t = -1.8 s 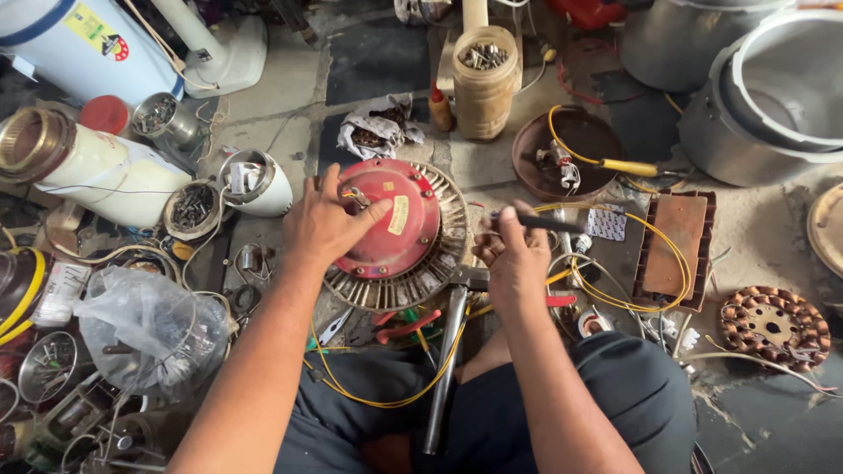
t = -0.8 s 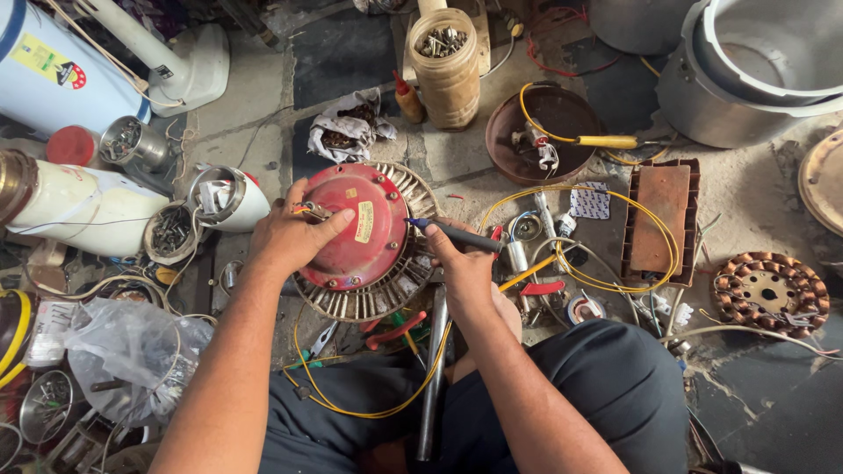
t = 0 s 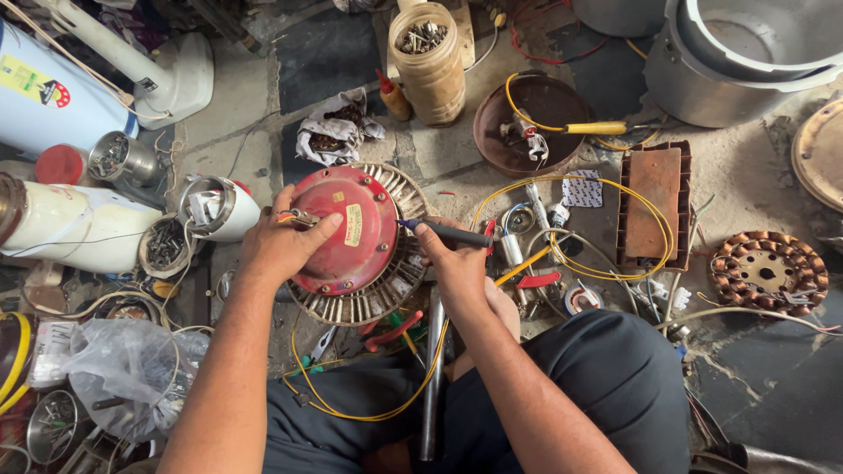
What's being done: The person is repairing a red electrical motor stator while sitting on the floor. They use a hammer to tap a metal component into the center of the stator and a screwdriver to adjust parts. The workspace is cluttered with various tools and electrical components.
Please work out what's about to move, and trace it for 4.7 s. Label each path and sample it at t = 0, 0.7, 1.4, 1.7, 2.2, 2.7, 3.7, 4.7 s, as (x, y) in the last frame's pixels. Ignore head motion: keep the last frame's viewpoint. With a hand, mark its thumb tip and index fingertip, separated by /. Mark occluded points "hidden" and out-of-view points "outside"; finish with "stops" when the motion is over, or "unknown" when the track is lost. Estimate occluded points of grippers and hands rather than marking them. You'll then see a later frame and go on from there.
red fan motor housing: (340, 229) (339, 230) (343, 239) (343, 239) (343, 239) (343, 239) (337, 236) (352, 243)
black marker pen: (448, 233) (447, 229) (455, 334) (427, 393) (414, 394) (357, 355) (275, 342) (275, 342)
blue marker cap: hidden hidden (316, 349) (352, 352) hidden hidden (260, 317) (260, 317)
left hand: (341, 222)/(287, 185) (340, 222)/(288, 185) (294, 326)/(307, 310) (321, 330)/(334, 319) (348, 364)/(367, 350) (268, 351)/(287, 343) (354, 298)/(276, 232) (274, 264)/(275, 260)
right hand: (421, 228)/(426, 221) (422, 225)/(426, 216) (425, 356)/(432, 337) (375, 420)/(382, 409) (353, 435)/(354, 421) (370, 408)/(366, 366) (339, 214)/(332, 202) (403, 393)/(393, 382)

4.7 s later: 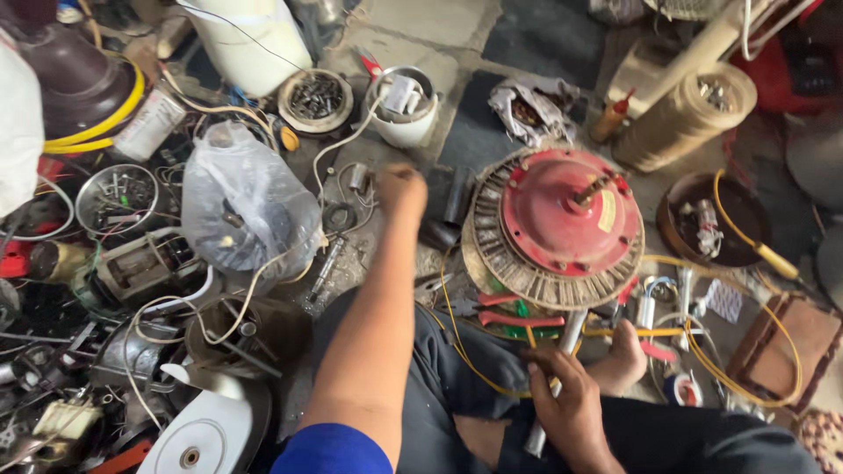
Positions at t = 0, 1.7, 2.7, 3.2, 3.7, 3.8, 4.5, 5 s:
red fan motor housing: (570, 212) (573, 209) (583, 207) stops
short wide steel pipe: (457, 196) (662, 237) (729, 317) (719, 317) (716, 314) (716, 314) (711, 312) (710, 312)
left hand: (410, 170)/(410, 166) (525, 167)/(522, 153) (611, 184)/(616, 152) (624, 178)/(586, 169) (607, 178)/(609, 160) (611, 177)/(608, 162) (609, 181)/(617, 156) (610, 179)/(605, 160)
right hand: (535, 368)/(530, 353) (666, 272)/(682, 258) (725, 321)/(707, 325) (722, 323)/(704, 324) (720, 320)/(701, 324) stops

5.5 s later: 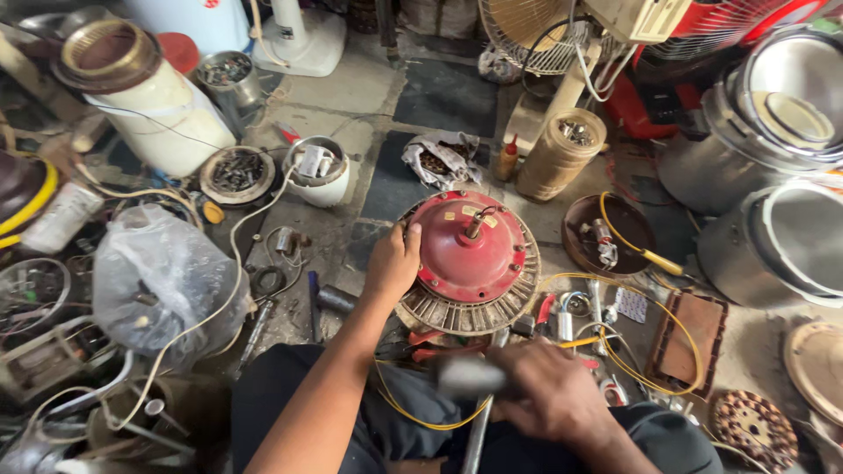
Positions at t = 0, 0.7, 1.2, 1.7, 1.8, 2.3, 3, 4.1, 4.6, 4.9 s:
red fan motor housing: (466, 246) (463, 249) (470, 247) (474, 249) (475, 250) (466, 246) (482, 254) (472, 251) (465, 248) (455, 242)
short wide steel pipe: (479, 377) (429, 374) (537, 368) (557, 344) (564, 341) (728, 272) (640, 310) (602, 309) (653, 251) (537, 218)
left hand: (416, 224)/(411, 222) (420, 227)/(412, 212) (423, 228)/(414, 208) (488, 220)/(484, 209) (486, 220)/(482, 211) (425, 232)/(406, 209) (488, 222)/(488, 200) (447, 277)/(412, 258) (414, 222)/(410, 214) (408, 219)/(409, 210)
right hand: (506, 387)/(515, 342) (487, 355)/(467, 307) (529, 390)/(555, 355) (545, 369)/(578, 347) (547, 366)/(582, 349) (705, 275)/(682, 272) (642, 317)/(652, 300) (610, 315)/(610, 304) (662, 266)/(643, 264) (552, 255)/(547, 230)

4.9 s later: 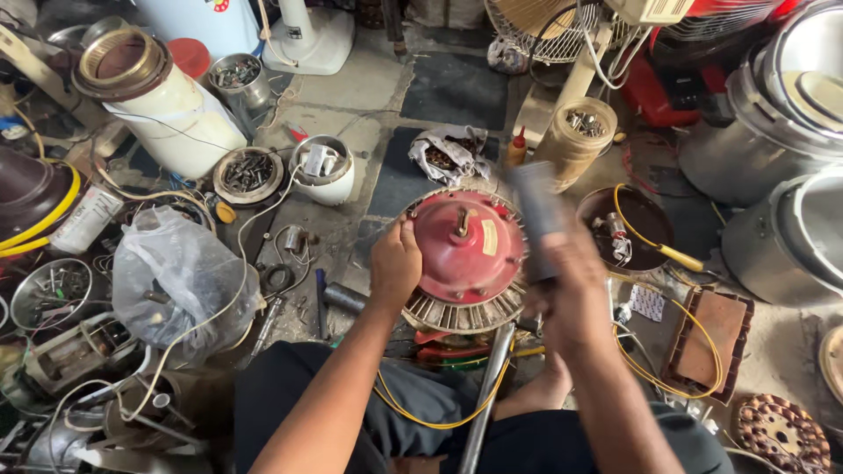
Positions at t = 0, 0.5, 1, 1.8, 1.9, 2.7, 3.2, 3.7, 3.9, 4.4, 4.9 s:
red fan motor housing: (462, 245) (479, 255) (478, 252) (474, 253) (474, 253) (481, 255) (479, 253) (479, 250) (479, 250) (460, 247) (460, 249)
short wide steel pipe: (537, 220) (609, 288) (560, 302) (542, 321) stops
left hand: (415, 223)/(417, 214) (481, 225)/(480, 202) (493, 224)/(478, 215) (488, 225)/(481, 218) (491, 227)/(475, 224) (455, 238)/(438, 211) (456, 236)/(442, 210) (455, 233)/(442, 208) (453, 233)/(441, 209) (404, 210)/(411, 203) (388, 220)/(397, 216)
right hand: (555, 257)/(552, 232) (619, 296)/(614, 287) (557, 306)/(577, 296) (531, 257)/(531, 244) (530, 256)/(531, 245) (536, 261)/(536, 253) (536, 260)/(537, 253) (531, 262)/(536, 252) (531, 263)/(535, 253) (510, 277)/(521, 278) (524, 267)/(532, 267)

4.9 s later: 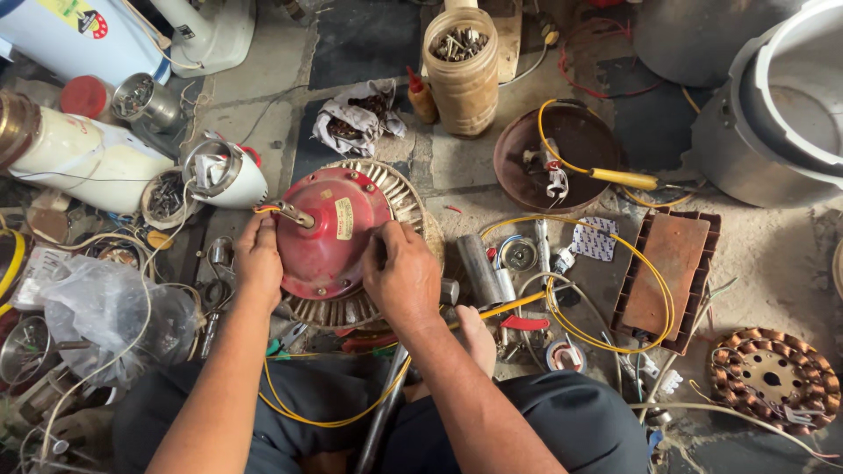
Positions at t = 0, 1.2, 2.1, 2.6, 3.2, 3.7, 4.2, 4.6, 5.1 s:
red fan motor housing: (329, 233) (325, 234) (326, 235) (329, 233) (333, 236) (336, 236) (335, 233) (328, 236) (366, 230)
short wide steel pipe: (479, 271) (479, 271) hidden hidden hidden hidden hidden hidden (497, 251)
left hand: (268, 219)/(281, 210) (276, 226)/(280, 210) (277, 230)/(281, 211) (279, 229)/(283, 209) (284, 229)/(288, 210) (286, 227)/(291, 209) (315, 207)/(317, 196) (300, 222)/(290, 203) (303, 219)/(307, 211)
right hand: (371, 242)/(380, 240) (370, 233)/(377, 222) (373, 234)/(382, 227) (375, 233)/(385, 226) (378, 232)/(391, 227) (379, 230)/(402, 230) (394, 230)/(409, 205) (429, 218)/(435, 201) (487, 265)/(509, 240)

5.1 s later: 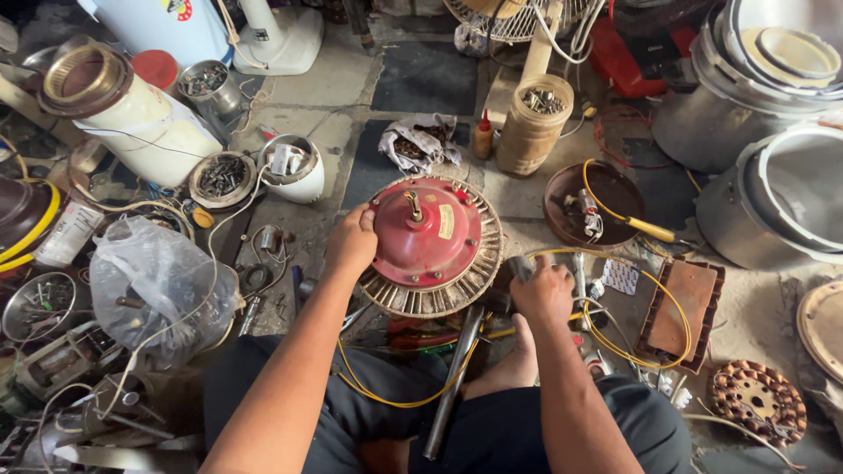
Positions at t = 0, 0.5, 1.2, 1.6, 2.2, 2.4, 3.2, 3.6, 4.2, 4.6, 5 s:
short wide steel pipe: (523, 273) (558, 239) (411, 220) (470, 255) (513, 246) (508, 241) (510, 243) (513, 250) (520, 250) (533, 269) (515, 279)
left hand: (369, 210)/(367, 204) (373, 196)/(374, 202) (375, 200)/(376, 209) (375, 198)/(379, 205) (418, 204)/(418, 181) (422, 196)/(420, 187) (427, 200)/(428, 181) (425, 204)/(414, 201) (421, 209)/(414, 198) (409, 221)/(376, 191) (424, 209)/(410, 190)
right hand: (520, 282)/(541, 263) (542, 248)/(554, 236) (424, 254)/(432, 226) (470, 278)/(489, 244) (476, 252)/(487, 246) (469, 253)/(484, 241) (470, 252)/(487, 238) (470, 260)/(488, 252) (487, 256)/(503, 257) (514, 277)/(548, 276) (502, 286)/(522, 264)

